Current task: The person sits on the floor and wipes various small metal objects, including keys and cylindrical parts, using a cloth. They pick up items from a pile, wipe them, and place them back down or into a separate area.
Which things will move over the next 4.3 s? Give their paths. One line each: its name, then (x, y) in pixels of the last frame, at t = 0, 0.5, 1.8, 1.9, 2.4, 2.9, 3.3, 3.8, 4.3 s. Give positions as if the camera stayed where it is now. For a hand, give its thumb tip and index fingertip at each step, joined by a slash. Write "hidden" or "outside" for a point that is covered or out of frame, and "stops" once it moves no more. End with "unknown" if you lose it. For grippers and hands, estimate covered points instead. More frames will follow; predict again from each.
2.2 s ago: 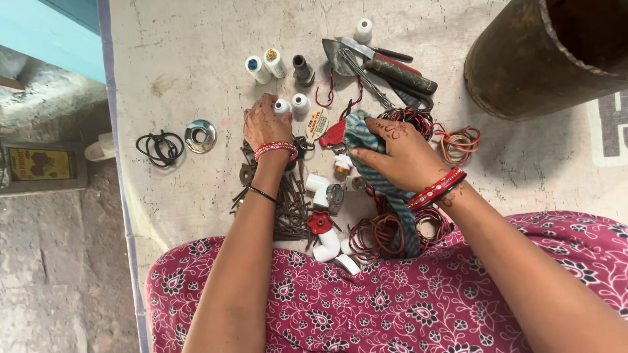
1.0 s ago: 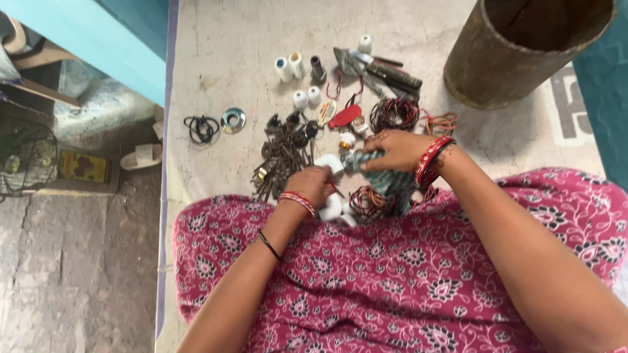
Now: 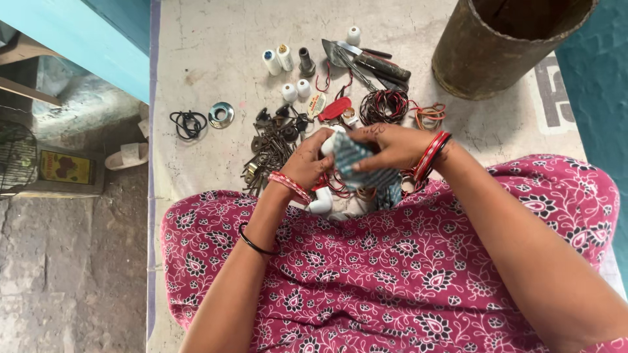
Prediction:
blue striped cloth: (363, 167) (386, 163) (368, 131) (378, 132) (383, 136) (378, 137) (364, 154) (371, 134) (382, 110)
white thread spool: (332, 142) hidden hidden hidden hidden (351, 123) (334, 131) (342, 126) (351, 120)
left hand: (338, 156)/(340, 138) (356, 159)/(351, 125) (354, 110)/(364, 116) (367, 117)/(373, 119) (362, 114)/(362, 106) (366, 129)/(358, 121) (347, 127)/(354, 124) (350, 120)/(352, 102) (349, 118)/(350, 124)
right hand: (355, 173)/(344, 143) (360, 147)/(357, 157) (365, 101)/(368, 100) (373, 103)/(370, 103) (376, 103)/(364, 117) (366, 106)/(369, 104) (352, 136)/(345, 141) (367, 107)/(356, 121) (391, 83)/(379, 90)

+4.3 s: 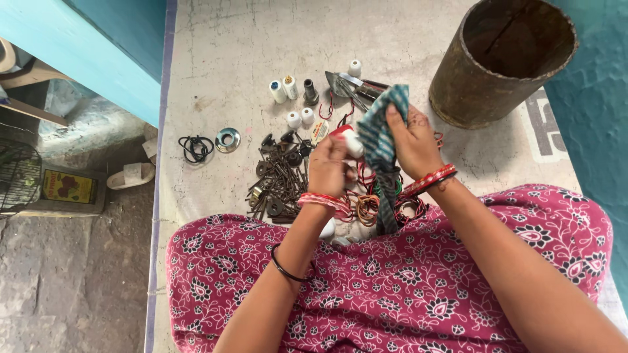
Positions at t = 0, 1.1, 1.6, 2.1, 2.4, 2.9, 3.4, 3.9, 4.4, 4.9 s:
blue striped cloth: (380, 132) (355, 155) (353, 147) (347, 154) (349, 160) (364, 196) (358, 207) (360, 209) (342, 210) (344, 233)
white thread spool: (350, 142) (334, 148) (281, 134) (282, 125) stops
white plastic ring: (341, 241) (341, 241) (341, 241) (341, 241) (341, 241) (341, 241) (340, 238) (340, 234) (319, 201) (321, 200)
white plastic pipe elbow: (328, 229) (328, 229) (328, 229) (328, 229) (328, 229) (328, 229) (323, 226) (357, 238) (357, 238) hidden
left hand: (348, 139)/(349, 145) (340, 150)/(347, 154) (291, 141)/(278, 131) (284, 122)/(282, 114) (276, 128)/(276, 108) (325, 216)/(319, 203) (332, 231)/(321, 215) (342, 225)/(339, 218) (316, 196)/(327, 202) (325, 206)/(333, 193)
right hand: (388, 107)/(377, 113) (354, 146)/(359, 140) (353, 152)/(358, 131) (350, 156)/(349, 136) (353, 160)/(352, 143) (358, 178)/(342, 166) (371, 212)/(360, 197) (370, 221)/(367, 207) (353, 226)/(345, 204) (333, 218)/(332, 209)

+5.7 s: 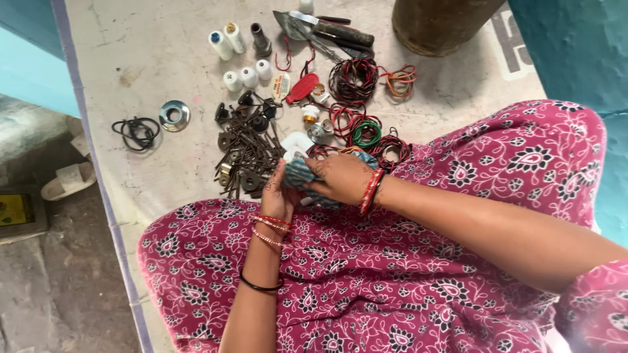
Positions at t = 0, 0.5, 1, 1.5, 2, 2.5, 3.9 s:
blue striped cloth: (304, 178) (315, 182) (313, 183) (311, 185) (304, 171) (301, 160) (299, 161)
white plastic ring: (291, 159) (293, 161) (294, 163) (295, 164) (300, 172) (305, 179) (294, 165)
left hand: (280, 163)/(297, 159) (288, 167)/(301, 161) (287, 168)/(300, 159) (282, 161)/(304, 163) (286, 162)/(312, 163) (295, 170)/(312, 166) (311, 175)/(305, 166)
right hand: (309, 186)/(312, 166) (306, 184)/(310, 173) (314, 187)/(306, 160) (317, 189)/(314, 170) (321, 183)/(305, 151) (311, 178)/(298, 158) (311, 171)/(294, 154)

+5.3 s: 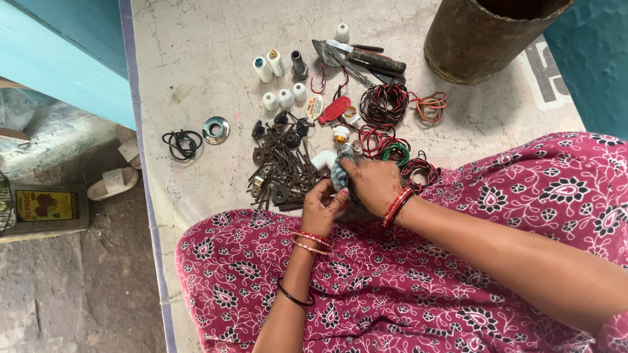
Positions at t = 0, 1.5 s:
blue striped cloth: (341, 175) (356, 188)

